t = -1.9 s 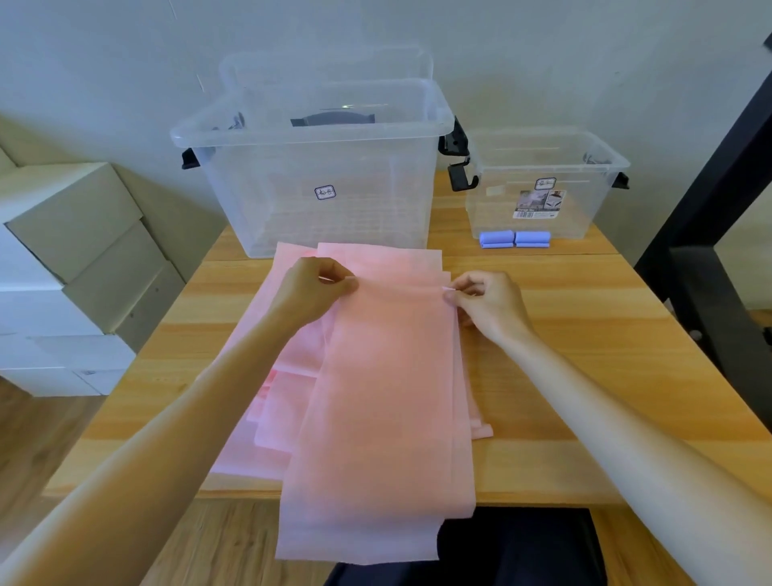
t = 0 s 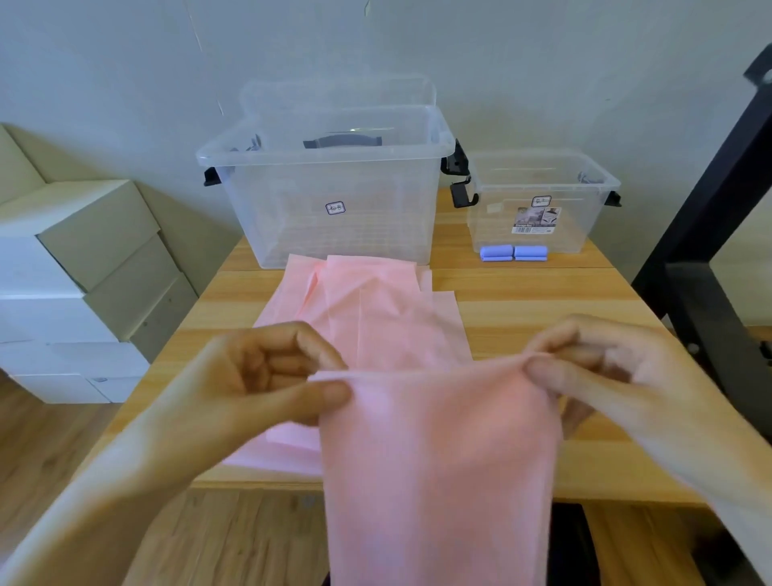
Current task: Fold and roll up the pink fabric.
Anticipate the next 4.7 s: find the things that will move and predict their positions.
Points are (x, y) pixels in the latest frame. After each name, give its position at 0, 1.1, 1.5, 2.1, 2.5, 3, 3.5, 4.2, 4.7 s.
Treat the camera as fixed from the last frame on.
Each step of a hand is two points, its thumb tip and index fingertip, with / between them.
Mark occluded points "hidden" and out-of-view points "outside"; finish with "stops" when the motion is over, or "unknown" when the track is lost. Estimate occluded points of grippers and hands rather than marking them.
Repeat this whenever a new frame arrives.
pink fabric strip: (440, 477) (418, 444) (422, 441) (592, 471) (566, 443) (534, 400) (513, 361) (527, 345) (531, 358)
left hand: (353, 414)/(338, 403) (365, 348)/(367, 340) (367, 339)/(369, 320) (548, 362)/(528, 348) (508, 321)/(505, 311) (481, 286)/(470, 274) (466, 267)/(461, 255) (468, 387)/(479, 366) (438, 439)/(445, 400)
right hand: (558, 383)/(542, 387) (454, 339)/(454, 339) (475, 330)/(475, 332) (770, 372)/(719, 363) (609, 320)/(606, 329) (560, 284)/(562, 290) (557, 266)/(562, 271) (560, 388)/(549, 384) (570, 454)/(560, 434)

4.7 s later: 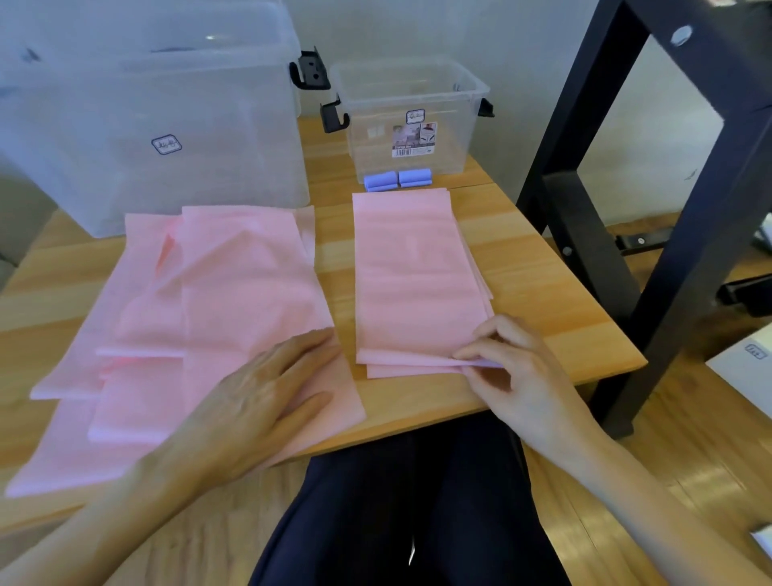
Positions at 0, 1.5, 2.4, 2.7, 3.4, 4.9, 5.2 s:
left hand: (327, 394)/(335, 350) (392, 384)/(382, 396) (378, 393)/(396, 390) (391, 383)/(389, 396) (383, 374)/(381, 383) (379, 365)/(380, 378) (385, 362)/(369, 367)
right hand: (461, 374)/(451, 357) (453, 383)/(463, 390) (469, 390)/(466, 381) (470, 379)/(470, 385) (466, 378)/(473, 380) (467, 361)/(477, 372) (464, 366)/(478, 368)

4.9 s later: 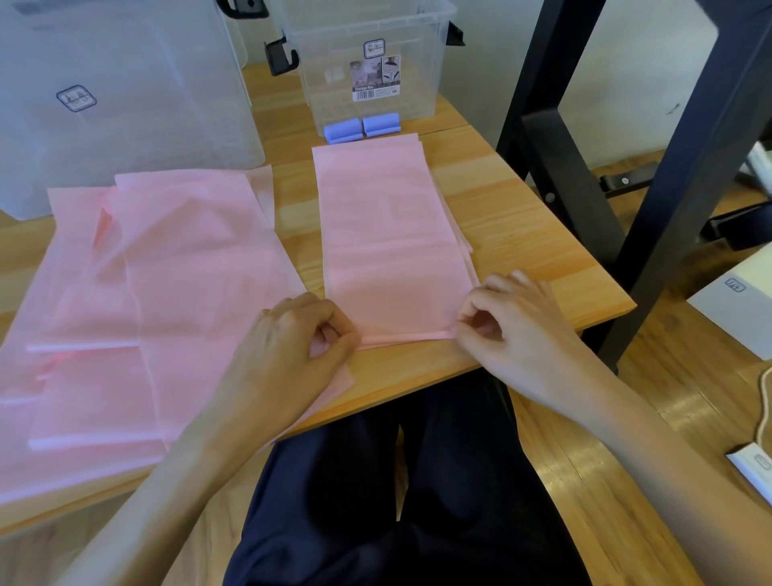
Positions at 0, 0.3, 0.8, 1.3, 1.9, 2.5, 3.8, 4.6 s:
left hand: (351, 333)/(353, 347) (357, 329)/(340, 336) (357, 325)/(348, 337) (359, 335)/(355, 339) (348, 324)/(352, 331) (343, 311)/(345, 315) (335, 289)/(332, 292) (335, 268)/(342, 263)
right hand: (446, 320)/(458, 331) (444, 325)/(459, 326) (445, 316)/(454, 321) (450, 324)/(455, 322) (448, 313)/(458, 319) (446, 304)/(451, 303) (445, 280)/(449, 271) (449, 261)/(452, 253)

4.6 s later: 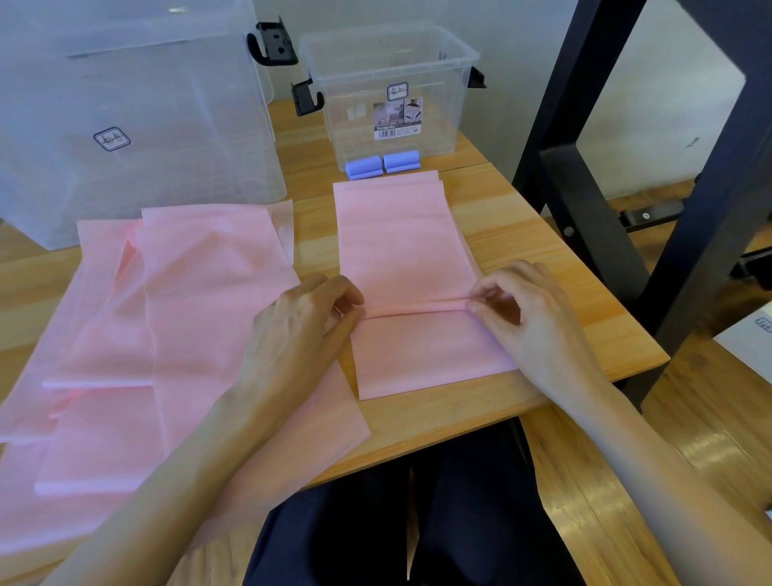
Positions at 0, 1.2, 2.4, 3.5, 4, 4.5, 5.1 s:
pink fabric strip: (413, 296) (410, 289) (415, 278) (414, 275) (412, 276) stops
left hand: (353, 309)/(361, 304) (362, 299)/(356, 284) (393, 248)/(410, 251) (387, 252)/(401, 250) (384, 251)/(401, 247) (390, 263)/(401, 256) (394, 266)/(403, 255)
right hand: (469, 304)/(472, 296) (453, 284)/(454, 284) (468, 249)/(463, 259) (428, 264)/(417, 260) (429, 264)/(420, 249) (429, 262)/(422, 258) (429, 260)/(423, 259)

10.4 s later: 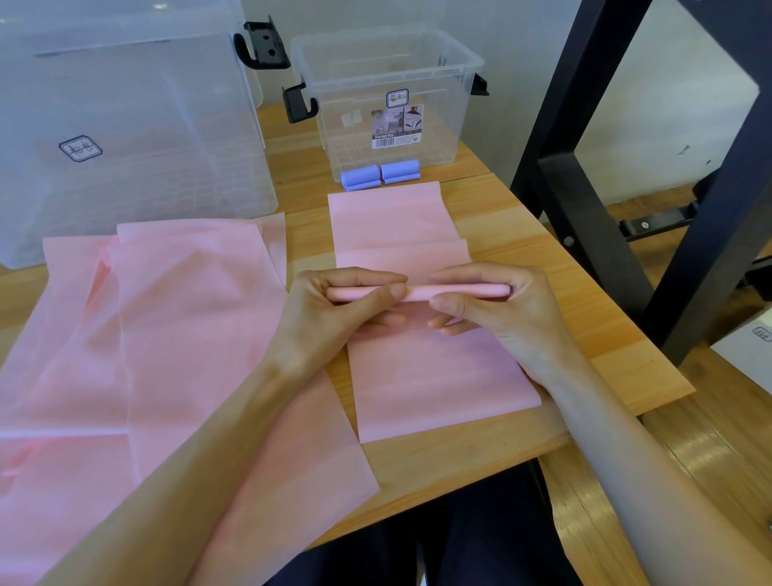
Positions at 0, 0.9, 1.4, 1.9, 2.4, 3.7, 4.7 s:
pink fabric strip: (419, 307) (422, 308) (419, 306) (417, 302) (418, 300) (452, 366) (455, 362)
left hand: (401, 290)/(404, 279) (405, 300)/(412, 281) (397, 288)/(403, 282) (398, 286)/(398, 272) (402, 290)/(406, 268) (433, 390)/(451, 373) (431, 394)/(455, 370)
right hand: (436, 298)/(430, 276) (440, 294)/(434, 288) (437, 297)/(434, 273) (444, 288)/(449, 268) (466, 275)/(446, 278) (496, 407)/(480, 378) (499, 376)/(477, 373)

